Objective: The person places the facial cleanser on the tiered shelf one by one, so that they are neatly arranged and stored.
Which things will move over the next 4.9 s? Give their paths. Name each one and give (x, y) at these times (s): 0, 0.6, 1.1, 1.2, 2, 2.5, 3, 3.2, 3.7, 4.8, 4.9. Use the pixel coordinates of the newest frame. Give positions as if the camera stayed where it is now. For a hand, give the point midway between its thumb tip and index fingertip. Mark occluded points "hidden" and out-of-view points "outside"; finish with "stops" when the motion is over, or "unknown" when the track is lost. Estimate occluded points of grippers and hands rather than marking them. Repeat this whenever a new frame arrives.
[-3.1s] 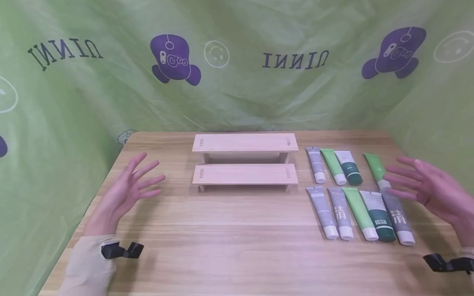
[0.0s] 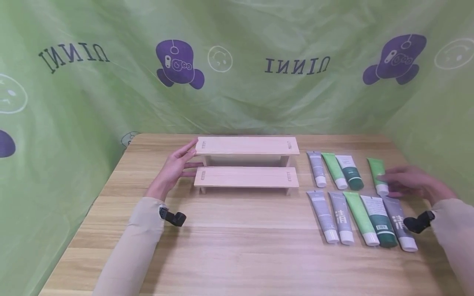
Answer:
bright green tube with white cap: (378, 176) (383, 170) (376, 159) (371, 155) (325, 132) (304, 123) (291, 121) (289, 121) (286, 122) (264, 120) (256, 120)
right hand: (385, 177) (388, 172) (382, 160) (377, 157) (329, 133) (307, 126) (294, 124) (290, 124) (288, 125) (265, 124) (258, 124)

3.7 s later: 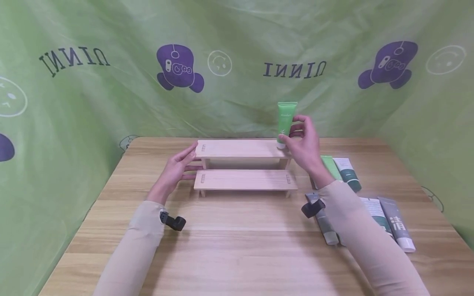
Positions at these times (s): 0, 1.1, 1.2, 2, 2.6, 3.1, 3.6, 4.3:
bright green tube with white cap: (284, 124) (263, 123) (255, 123) (205, 127) (200, 127) stops
right hand: (287, 127) (264, 126) (257, 126) (205, 130) (201, 130) (201, 130) (202, 131) (234, 132)

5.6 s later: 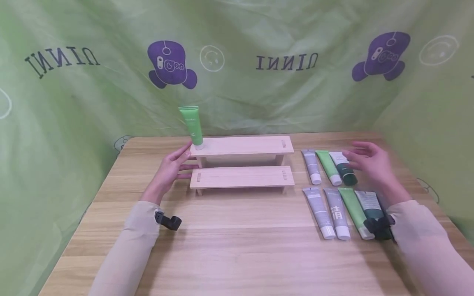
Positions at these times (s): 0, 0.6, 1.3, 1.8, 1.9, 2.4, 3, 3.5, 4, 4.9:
white and dark green tube: (343, 168) (343, 168) (344, 166) (343, 166) (343, 166) (344, 167) (339, 151) (315, 130) (278, 118) (224, 119)
right hand: (350, 149) (356, 157) (349, 163) (348, 166) (348, 167) (350, 166) (344, 150) (320, 127) (283, 116) (228, 117)

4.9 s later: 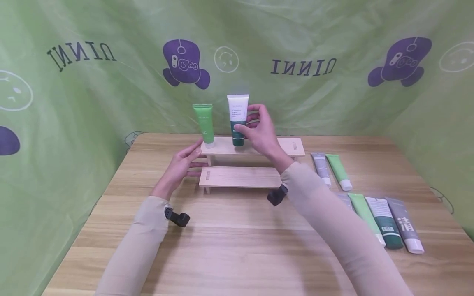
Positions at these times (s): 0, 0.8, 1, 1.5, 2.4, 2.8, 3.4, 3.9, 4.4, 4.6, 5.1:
white and dark green tube: (238, 120) (228, 126) stops
right hand: (242, 117) (231, 123) (230, 125) (230, 125) (258, 130) (292, 129) (344, 137) (350, 153) (346, 163) (344, 166) (343, 169)

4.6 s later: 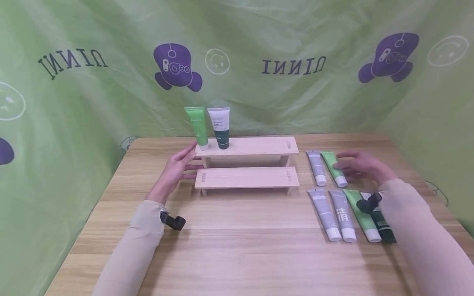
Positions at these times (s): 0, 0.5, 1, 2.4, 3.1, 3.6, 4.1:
light green tube with white cap: (334, 169) (333, 168) (334, 168) (321, 135) (283, 127) (257, 123) (248, 123)
right hand: (338, 163) (337, 166) (337, 167) (323, 131) (287, 124) (259, 120) (249, 120)

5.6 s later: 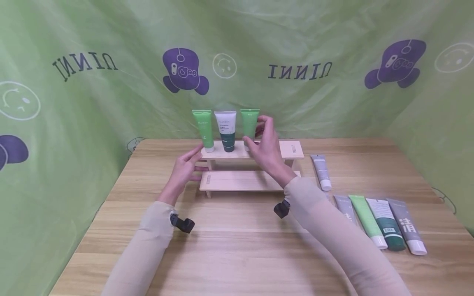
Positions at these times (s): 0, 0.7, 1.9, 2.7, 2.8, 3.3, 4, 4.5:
gray tube with white cap: (321, 172) (321, 172) (321, 172) (321, 172) (325, 170) (323, 170) (325, 165) (327, 149)
right hand: (251, 129) (252, 131) (329, 143) (327, 165) (326, 166) (324, 169) (326, 163) (329, 146)

